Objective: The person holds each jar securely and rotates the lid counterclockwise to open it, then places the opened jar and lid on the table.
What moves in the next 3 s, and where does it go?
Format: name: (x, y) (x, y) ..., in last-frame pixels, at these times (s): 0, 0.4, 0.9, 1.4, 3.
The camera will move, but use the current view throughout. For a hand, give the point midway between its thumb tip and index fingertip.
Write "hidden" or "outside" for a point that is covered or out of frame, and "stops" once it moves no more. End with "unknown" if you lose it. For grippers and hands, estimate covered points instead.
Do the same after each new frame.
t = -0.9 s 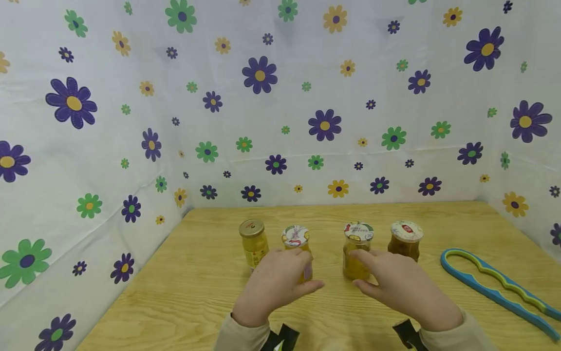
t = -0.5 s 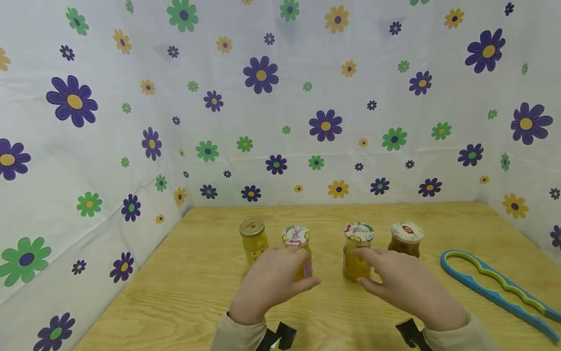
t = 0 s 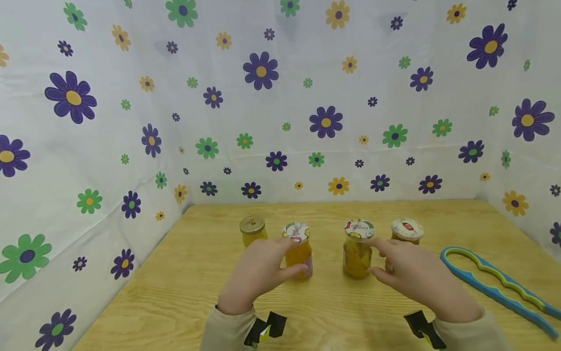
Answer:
tall glass jar with yellow label: (253, 238) (253, 238) (253, 238) (253, 238) (257, 254)
left hand: (292, 256) (279, 247) (251, 224) (241, 222) (249, 234)
right hand: (352, 253) (355, 250) (372, 243) (394, 240) (472, 270)

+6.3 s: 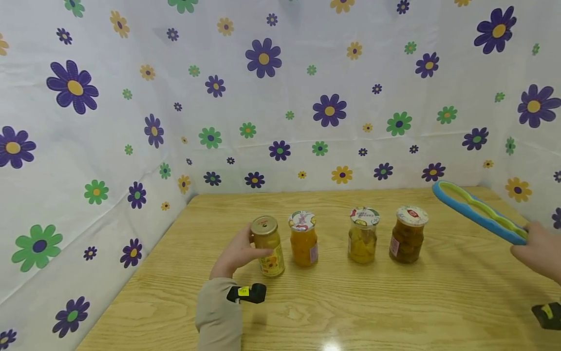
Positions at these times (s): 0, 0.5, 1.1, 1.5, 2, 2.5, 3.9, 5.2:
tall glass jar with yellow label: (269, 252) (275, 255) (276, 255) (277, 255) (284, 257) (286, 260) (310, 267) (334, 266)
gold metal jar lid: (264, 225) (269, 227) (271, 228) (271, 229) (279, 230) (282, 232) (307, 240) (332, 236)
blue and green jar opener: hidden (438, 193) (402, 195) (395, 199) (394, 200) (389, 203) (377, 211) (348, 232)
left hand: (262, 233) (270, 234) (270, 233) (270, 233) (275, 235) (279, 237) (302, 245) (326, 243)

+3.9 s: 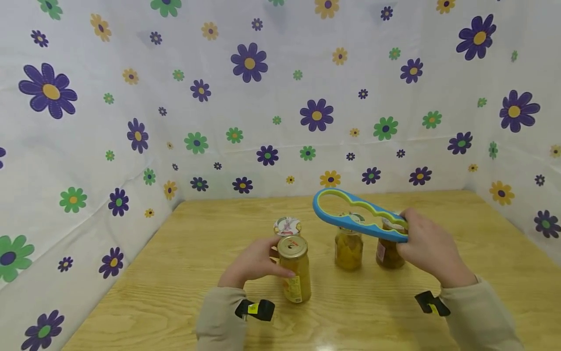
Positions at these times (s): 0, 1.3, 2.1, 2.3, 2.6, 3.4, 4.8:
tall glass jar with yellow label: (295, 275) (319, 274) (327, 274) (327, 274) (327, 274) (333, 277) (336, 279)
gold metal jar lid: (292, 247) (318, 243) (327, 242) (327, 243) (328, 243) (333, 244) (336, 246)
blue and green jar opener: (362, 216) (333, 239) (331, 243) (330, 243) (331, 243) (334, 244) (336, 247)
left hand: (287, 252) (311, 250) (318, 252) (319, 252) (319, 251) (328, 250) (329, 253)
right hand: (385, 228) (359, 241) (357, 244) (357, 245) (359, 247) (361, 245) (360, 254)

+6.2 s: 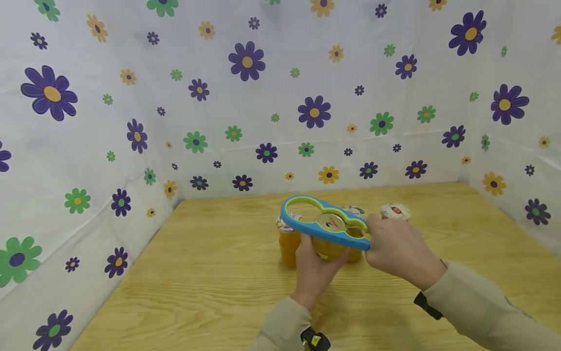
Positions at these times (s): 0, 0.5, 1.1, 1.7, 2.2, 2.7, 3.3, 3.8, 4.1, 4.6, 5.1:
tall glass jar with yellow label: (329, 252) (324, 255) (322, 256) (323, 257) (320, 256) (321, 257) (319, 256) (321, 256) (321, 257) (324, 260) (326, 263)
gold metal jar lid: (330, 223) (325, 229) (323, 228) (322, 229) (320, 228) (319, 227) (317, 226) (319, 227) (320, 228) (323, 229) (324, 231)
blue and green jar opener: (329, 223) (323, 229) (321, 228) (321, 228) (318, 227) (318, 227) (315, 226) (318, 227) (318, 228) (321, 229) (323, 231)
left hand: (322, 230) (321, 234) (319, 235) (318, 236) (316, 236) (316, 236) (315, 235) (316, 236) (318, 237) (320, 239) (320, 241)
right hand: (359, 236) (353, 240) (351, 239) (349, 240) (346, 238) (344, 238) (343, 235) (344, 236) (346, 236) (350, 236) (353, 237)

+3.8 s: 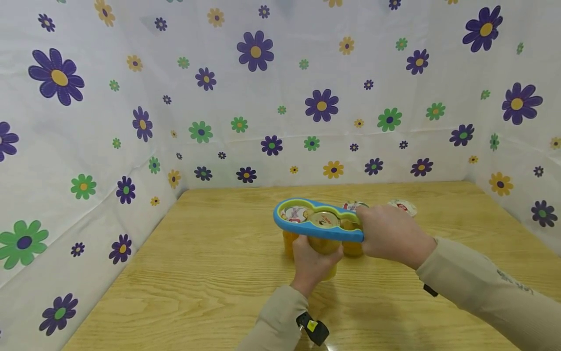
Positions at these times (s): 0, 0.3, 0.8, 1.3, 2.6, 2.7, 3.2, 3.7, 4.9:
tall glass jar with yellow label: (324, 250) (325, 251) (328, 253) (329, 256) (338, 269) (338, 270) (343, 278) stops
gold metal jar lid: (324, 220) (325, 222) (328, 223) (329, 225) (339, 235) (339, 237) (345, 243) (348, 246) (349, 240)
blue and green jar opener: (323, 220) (323, 222) (326, 223) (327, 225) (337, 237) (337, 239) (341, 245) (343, 249) (345, 243)
left hand: (320, 229) (322, 230) (325, 233) (325, 235) (333, 250) (334, 252) (346, 257) stops
right hand: (349, 230) (351, 231) (355, 231) (358, 231) (367, 232) (367, 232) (366, 236) (368, 236) (370, 237)

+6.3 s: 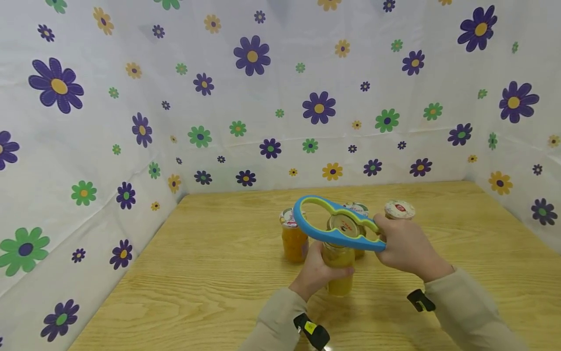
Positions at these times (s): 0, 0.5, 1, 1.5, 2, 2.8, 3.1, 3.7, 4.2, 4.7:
tall glass jar with yellow label: (338, 266) (338, 265) (339, 266) (336, 267) (323, 270) (290, 266) (275, 258) (258, 242) (253, 237) (250, 235)
gold metal jar lid: (344, 227) (342, 230) (346, 227) (349, 224) (349, 224) (350, 224) (349, 224) (348, 225) (348, 223) (353, 215)
blue and green jar opener: (340, 223) (339, 228) (344, 224) (347, 221) (347, 221) (347, 221) (347, 221) (345, 222) (346, 221) (348, 211)
left hand: (337, 245) (333, 240) (337, 244) (333, 245) (319, 250) (288, 248) (273, 243) (253, 227) (247, 224) (242, 223)

